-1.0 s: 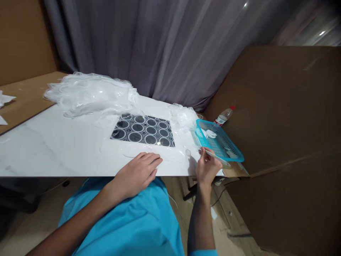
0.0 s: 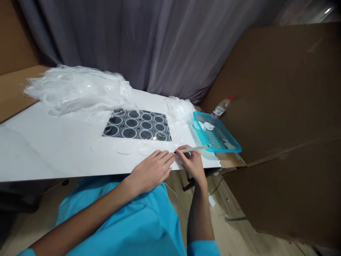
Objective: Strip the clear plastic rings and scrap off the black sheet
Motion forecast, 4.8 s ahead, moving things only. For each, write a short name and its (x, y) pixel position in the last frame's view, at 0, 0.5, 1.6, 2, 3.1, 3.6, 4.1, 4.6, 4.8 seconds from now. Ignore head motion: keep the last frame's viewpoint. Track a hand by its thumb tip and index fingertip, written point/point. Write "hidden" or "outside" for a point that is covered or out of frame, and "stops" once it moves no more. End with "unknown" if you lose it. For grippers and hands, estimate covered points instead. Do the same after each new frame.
slim silver craft knife: (192, 149) (192, 150) (209, 147) (213, 146) (181, 142) (163, 147) (162, 148) (158, 155) (163, 142)
left hand: (173, 167)/(177, 159) (174, 168)/(178, 160) (173, 167)/(177, 160) (173, 167)/(176, 161) (138, 167)/(147, 158) stops
right hand: (178, 149)/(176, 152) (178, 150)/(177, 152) (202, 140)/(198, 139) (201, 139)/(199, 139) (164, 143)/(164, 145) (146, 151)/(146, 153) (146, 151)/(145, 153) (147, 151)/(142, 150) (154, 137)/(149, 137)

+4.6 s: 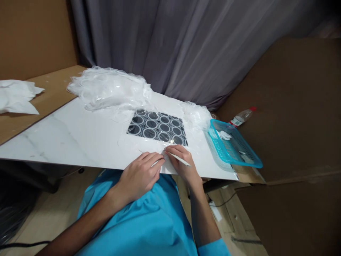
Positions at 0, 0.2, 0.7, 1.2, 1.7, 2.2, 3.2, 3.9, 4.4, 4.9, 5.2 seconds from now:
slim silver craft knife: (178, 159) (183, 146) (227, 138) (194, 132) (163, 138) (160, 138) (157, 148) (165, 139) (160, 143) (157, 141) (160, 135)
thin metal pick tool: (156, 163) (156, 162) (156, 163) (142, 162) stops
left hand: (160, 167)/(167, 162) (160, 168)/(167, 162) (157, 169)/(167, 163) (146, 167)/(155, 159) (146, 165)/(154, 155) stops
right hand: (168, 153)/(162, 152) (175, 141)/(169, 139) (213, 133)/(210, 134) (181, 136)/(182, 141) (151, 146)/(154, 148) (148, 145)/(151, 148) (152, 146)/(149, 148) (151, 146)/(152, 147) (147, 150)/(149, 150) (149, 141)/(149, 143) (151, 136)/(152, 140)

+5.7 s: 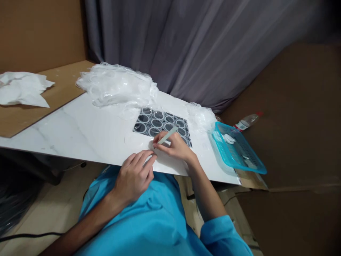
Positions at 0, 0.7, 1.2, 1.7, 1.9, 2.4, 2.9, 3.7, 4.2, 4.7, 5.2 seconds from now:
slim silver craft knife: (166, 137) (164, 149) (166, 133) (204, 106) (219, 116) (192, 105) (150, 126) (148, 131) (143, 141) (176, 112) (215, 123)
thin metal pick tool: (149, 158) (147, 159) (147, 160) (143, 160) (139, 160) (129, 158) (119, 156) (124, 153) hidden hidden hidden
clear plastic ring: hidden (151, 148) (154, 136) hidden hidden hidden hidden hidden hidden hidden hidden
left hand: (150, 165)/(159, 156) (151, 166)/(157, 156) (150, 165)/(158, 156) (146, 164)/(155, 155) (137, 152)/(146, 145) (131, 152)/(138, 147) (127, 150)/(137, 144) (130, 155)/(139, 147) (129, 155)/(139, 148) (131, 153)/(138, 148) (142, 152)/(148, 146)
right hand: (154, 144)/(156, 145) (155, 148)/(156, 151) (162, 129)/(158, 131) (197, 108)/(196, 110) (213, 122)/(214, 124) (169, 115)/(169, 119) (136, 140)/(140, 139) (137, 142)/(139, 143) (144, 136)/(141, 139) (173, 110)/(171, 114) (203, 125)/(205, 130)

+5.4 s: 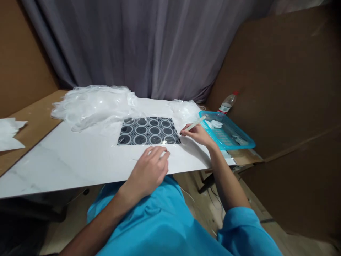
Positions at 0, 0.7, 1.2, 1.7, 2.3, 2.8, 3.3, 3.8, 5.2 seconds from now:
slim silver craft knife: (193, 125) (192, 136) (188, 138) (189, 145) (193, 135) (193, 136) (194, 135) (194, 136) (191, 145)
left hand: (167, 161)/(173, 156) (186, 157)/(188, 151) stops
right hand: (182, 131)/(183, 134) (184, 139)/(183, 141) (182, 141)/(183, 144) (186, 141)/(185, 145) (183, 139)/(183, 141) (184, 138)/(183, 142) (184, 138)/(183, 142) (183, 139)/(182, 142) (185, 143)/(184, 145)

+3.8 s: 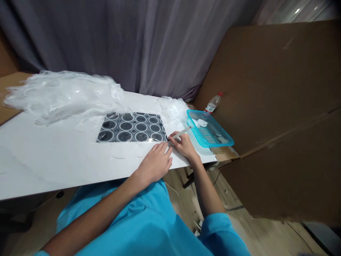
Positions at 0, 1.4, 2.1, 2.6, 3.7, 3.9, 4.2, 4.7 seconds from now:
slim silver craft knife: (180, 134) (177, 143) (183, 137) (180, 144) (177, 146) (176, 147) (182, 139) (195, 124)
right hand: (169, 137)/(169, 139) (171, 141)/(170, 143) (170, 139)/(169, 140) (169, 141)/(169, 144) (169, 141)/(167, 144) (169, 143)/(166, 144) (175, 135)/(173, 136) (186, 121)/(186, 123)

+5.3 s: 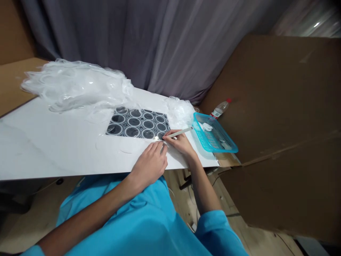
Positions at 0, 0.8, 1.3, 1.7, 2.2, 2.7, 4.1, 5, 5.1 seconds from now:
slim silver craft knife: (177, 133) (171, 144) (171, 147) (168, 146) (185, 122) hidden (159, 135) (163, 129) (162, 130)
thin metal pick tool: (162, 149) hidden hidden hidden hidden hidden (146, 149) stops
clear plastic ring: hidden hidden hidden (159, 139) (166, 134) hidden hidden hidden hidden
left hand: (166, 156)/(168, 146) (166, 157)/(165, 148) (166, 156)/(165, 148) (167, 156)/(165, 149) (165, 157)/(166, 150) (162, 160)/(165, 156) (151, 156)/(153, 147) stops
right hand: (163, 137)/(164, 139) (161, 141)/(160, 143) (164, 142)/(161, 144) (164, 143)/(161, 143) (177, 120)/(176, 124) unknown

